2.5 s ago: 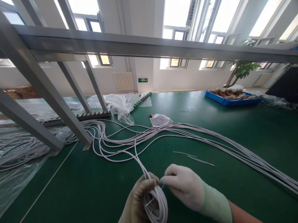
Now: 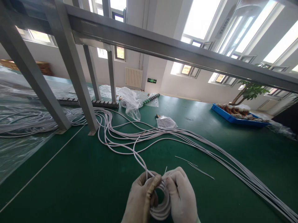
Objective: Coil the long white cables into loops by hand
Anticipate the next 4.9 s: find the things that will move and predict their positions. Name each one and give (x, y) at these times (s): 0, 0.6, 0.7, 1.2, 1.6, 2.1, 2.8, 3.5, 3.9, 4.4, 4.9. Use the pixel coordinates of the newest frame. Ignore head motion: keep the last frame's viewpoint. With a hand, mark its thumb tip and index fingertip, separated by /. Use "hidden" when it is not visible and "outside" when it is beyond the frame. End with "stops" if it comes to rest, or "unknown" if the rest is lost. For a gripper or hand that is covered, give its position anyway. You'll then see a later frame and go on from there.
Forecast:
long white cable: (160, 202) (161, 196) (162, 196) (162, 195) (161, 194) (164, 198) (164, 195) (164, 198) (164, 199) (167, 199) (163, 196)
white twist tie: (165, 173) (168, 170) (168, 171) (167, 177) (168, 182) (173, 194) (174, 187) (172, 187) (172, 186) (173, 186) (170, 185)
left hand: (156, 172)/(159, 179) (171, 178)/(165, 177) (176, 184)/(165, 177) unknown
right hand: (168, 176)/(164, 186) (168, 168)/(164, 180) (166, 168)/(164, 179) (172, 171)/(167, 171) (171, 184)/(170, 186) (172, 188)/(171, 189) (180, 173)/(177, 179) (178, 176)/(173, 178) (169, 188)/(171, 191) (177, 196)/(170, 187) (169, 187)/(174, 197)

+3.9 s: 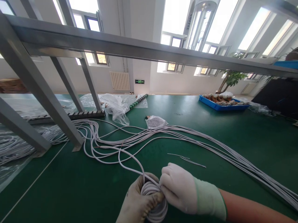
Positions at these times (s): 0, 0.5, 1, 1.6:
left hand: (163, 194)/(157, 181) (156, 178)/(156, 180) (153, 171)/(153, 180) (149, 171)/(152, 179)
right hand: (159, 188)/(163, 190) (165, 195)/(159, 187) (160, 187)/(166, 195) (156, 191)/(158, 189)

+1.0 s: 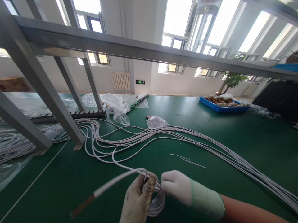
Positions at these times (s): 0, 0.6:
right hand: (161, 187)/(166, 195) (157, 190)/(159, 188)

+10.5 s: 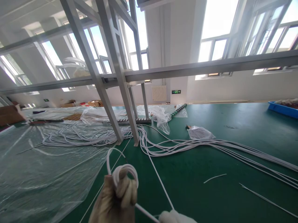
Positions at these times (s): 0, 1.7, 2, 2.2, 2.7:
long white cable: (127, 175) (130, 184) (157, 181) (161, 182) (169, 201)
left hand: (116, 177)/(123, 175) (120, 181)/(121, 176) (154, 176)/(161, 174) (162, 178)/(169, 176) (174, 191)/(176, 194)

